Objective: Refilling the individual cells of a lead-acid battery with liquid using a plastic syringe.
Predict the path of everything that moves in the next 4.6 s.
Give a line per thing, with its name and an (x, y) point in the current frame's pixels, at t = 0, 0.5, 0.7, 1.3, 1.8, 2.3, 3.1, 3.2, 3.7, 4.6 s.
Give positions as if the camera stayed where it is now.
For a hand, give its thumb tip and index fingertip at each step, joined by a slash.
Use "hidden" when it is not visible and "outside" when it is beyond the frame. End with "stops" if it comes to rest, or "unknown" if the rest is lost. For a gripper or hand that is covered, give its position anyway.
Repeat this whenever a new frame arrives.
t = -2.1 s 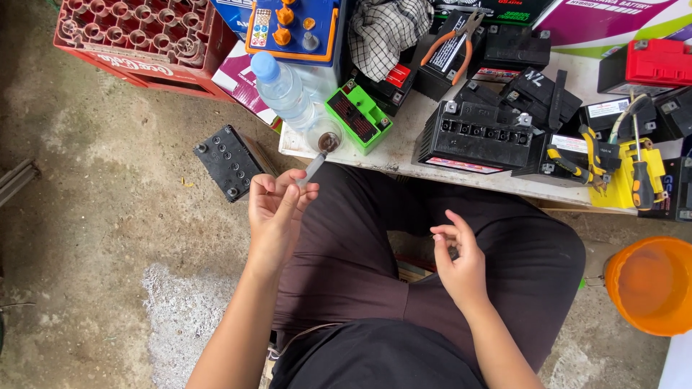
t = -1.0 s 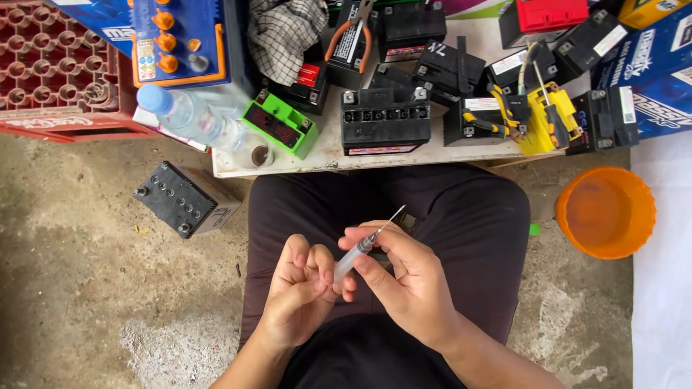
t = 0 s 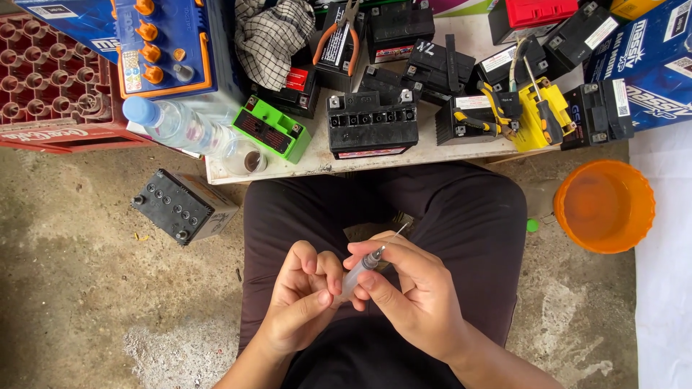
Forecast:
clear plastic syringe with needle: (358, 271) (359, 276) (362, 276) (359, 279) (359, 278) (358, 273) (333, 210) (330, 205) (330, 96) (349, 65)
left hand: (328, 295)/(314, 275) (331, 296)/(315, 273) (331, 290)/(324, 267) (335, 295)/(310, 279) (334, 294)/(309, 279) (336, 290)/(312, 274) (317, 235)/(294, 222) (324, 225)/(300, 211) (321, 90)/(319, 58) (348, 51)/(356, 27)
right hand: (362, 276)/(351, 254) (365, 278)/(358, 255) (365, 280)/(357, 253) (400, 286)/(422, 265) (432, 288)/(448, 275) (437, 278)/(444, 265) (372, 223)/(364, 212) (354, 197)/(343, 184) (332, 116)/(333, 82) (350, 86)/(345, 66)

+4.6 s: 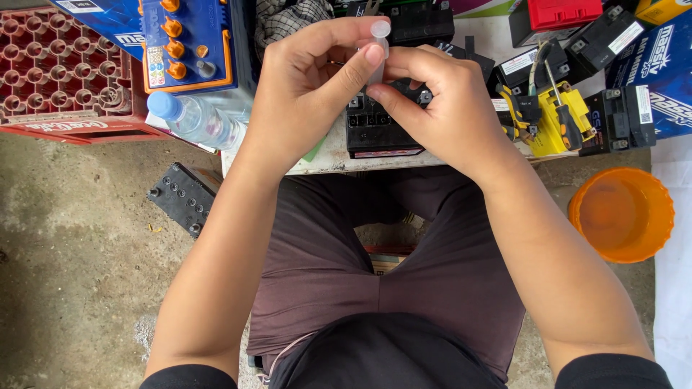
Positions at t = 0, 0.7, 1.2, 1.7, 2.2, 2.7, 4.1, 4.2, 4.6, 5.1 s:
clear plastic syringe with needle: (376, 67) (378, 64) (380, 63) (382, 68) (377, 83) (382, 85) (378, 73) stops
left hand: (378, 53)/(386, 29) (381, 48)/(389, 24) (384, 47)/(392, 23) (385, 54)/(395, 31) (378, 82)/(380, 33) (386, 90)/(374, 20) (387, 89)/(396, 76) (387, 89)/(393, 83) (388, 92)/(393, 86) (387, 94)/(397, 69)
right hand: (374, 88)/(371, 67) (373, 83)/(372, 62) (376, 83)/(373, 60) (376, 88)/(376, 77) (404, 68)/(400, 30) (381, 66)/(375, 56) (377, 35)/(377, 35) (377, 33)/(377, 34) (382, 20)/(382, 22) (385, 11)/(385, 12)

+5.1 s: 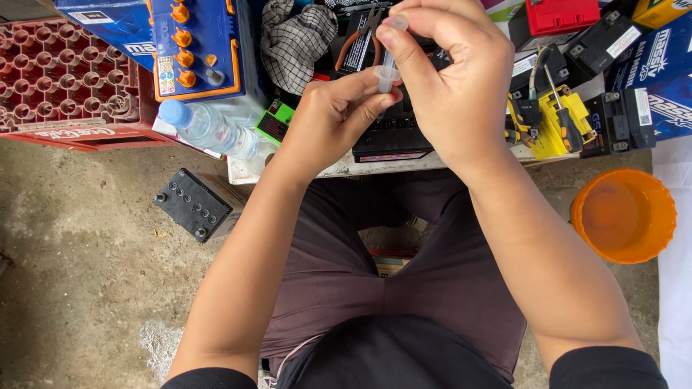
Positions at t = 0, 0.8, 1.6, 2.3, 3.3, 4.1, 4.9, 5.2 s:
clear plastic syringe with needle: (386, 79) (386, 79) (387, 80) (386, 80) (394, 71) (296, 212) (274, 219) (276, 217)
left hand: (392, 101)/(401, 77) (390, 104)/(399, 78) (390, 103)/(401, 80) (390, 104)/(401, 78) (395, 100)/(406, 70) (292, 218)/(304, 208) (266, 234)/(264, 212) (270, 223)/(272, 200)
right hand: (390, 23)/(390, 24) (390, 18)/(390, 20) (386, 22)/(389, 24) (383, 22)/(389, 26) (396, 23)/(402, 10) (312, 254)/(312, 224) (286, 258)/(282, 226) (281, 257)/(275, 226)

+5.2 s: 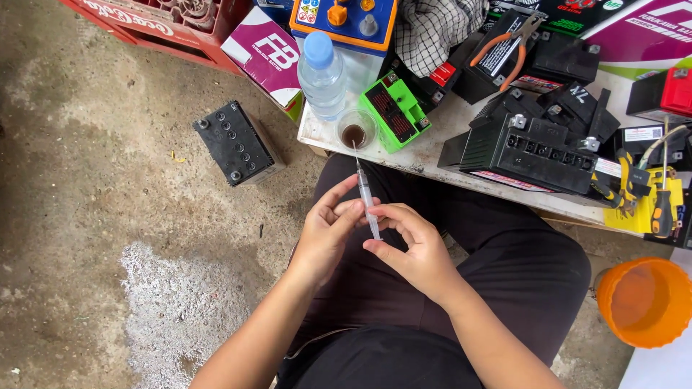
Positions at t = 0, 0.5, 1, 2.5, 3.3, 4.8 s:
clear plastic syringe with needle: (368, 200) (364, 195) (367, 190) (367, 186) (369, 182) (375, 180)
left hand: (361, 204)/(357, 178) (359, 198)/(361, 182) (359, 191)/(374, 182) (362, 190)/(373, 182) (364, 189)/(375, 181) (374, 183)/(380, 178)
right hand: (364, 245)/(369, 210) (363, 238)/(365, 198) (371, 228)/(369, 194) (366, 214)/(367, 189) (368, 209)/(369, 190) (396, 202)/(388, 183)

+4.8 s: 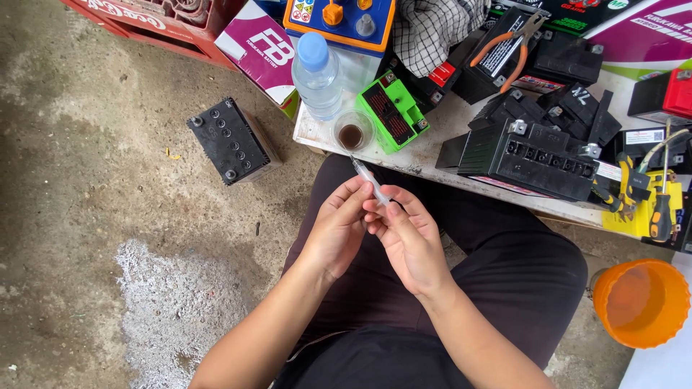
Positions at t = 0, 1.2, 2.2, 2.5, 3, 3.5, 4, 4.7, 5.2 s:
clear plastic syringe with needle: (371, 183) (545, 241) (657, 195) (661, 187) (636, 133) (636, 116) (626, 114) (629, 119) (630, 125)
left hand: (370, 186)/(376, 180) (543, 263)/(539, 231) (477, 227)/(479, 218) (481, 220)/(483, 212) (626, 123)/(653, 79) (646, 121)/(667, 106) (654, 95)/(670, 82) (653, 97)/(667, 98) (651, 108)/(654, 112)
right hand: (391, 206)/(383, 186) (545, 280)/(557, 255) outside outside (675, 101)/(676, 87) (664, 80)/(658, 65) (660, 85)/(662, 53) (658, 96)/(641, 67) (658, 98)/(647, 89)

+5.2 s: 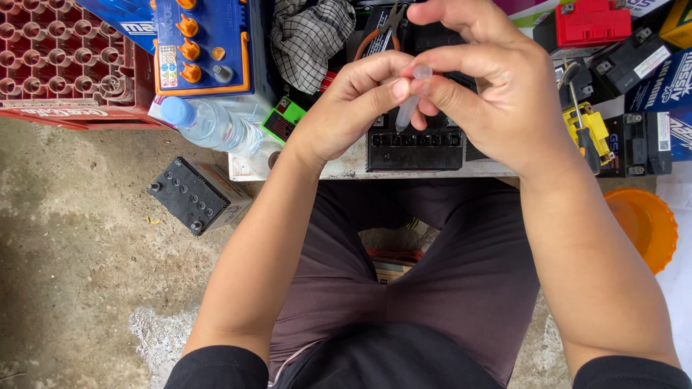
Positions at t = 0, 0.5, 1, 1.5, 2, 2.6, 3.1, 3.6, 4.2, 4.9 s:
clear plastic syringe with needle: (409, 104) (412, 94) (408, 99) (412, 99) (413, 97) (416, 93) (415, 94) (416, 94) (415, 95) (432, 107)
left hand: (408, 87)/(430, 84) (411, 82)/(433, 58) (408, 93)/(427, 82) (409, 105)/(424, 93) (412, 104)/(433, 96) (415, 103)/(431, 100) (413, 105)/(432, 101) (413, 104)/(431, 102) (411, 104)/(433, 100) (414, 129)/(436, 102)
right hand: (413, 77)/(408, 70) (417, 52)/(415, 47) (412, 57)/(412, 57) (425, 57)/(424, 53) (428, 48)/(430, 50) (429, 46)/(432, 44) (427, 46)/(427, 43) (424, 48)/(427, 48) (421, 52)/(425, 47) (440, 97)/(436, 76)

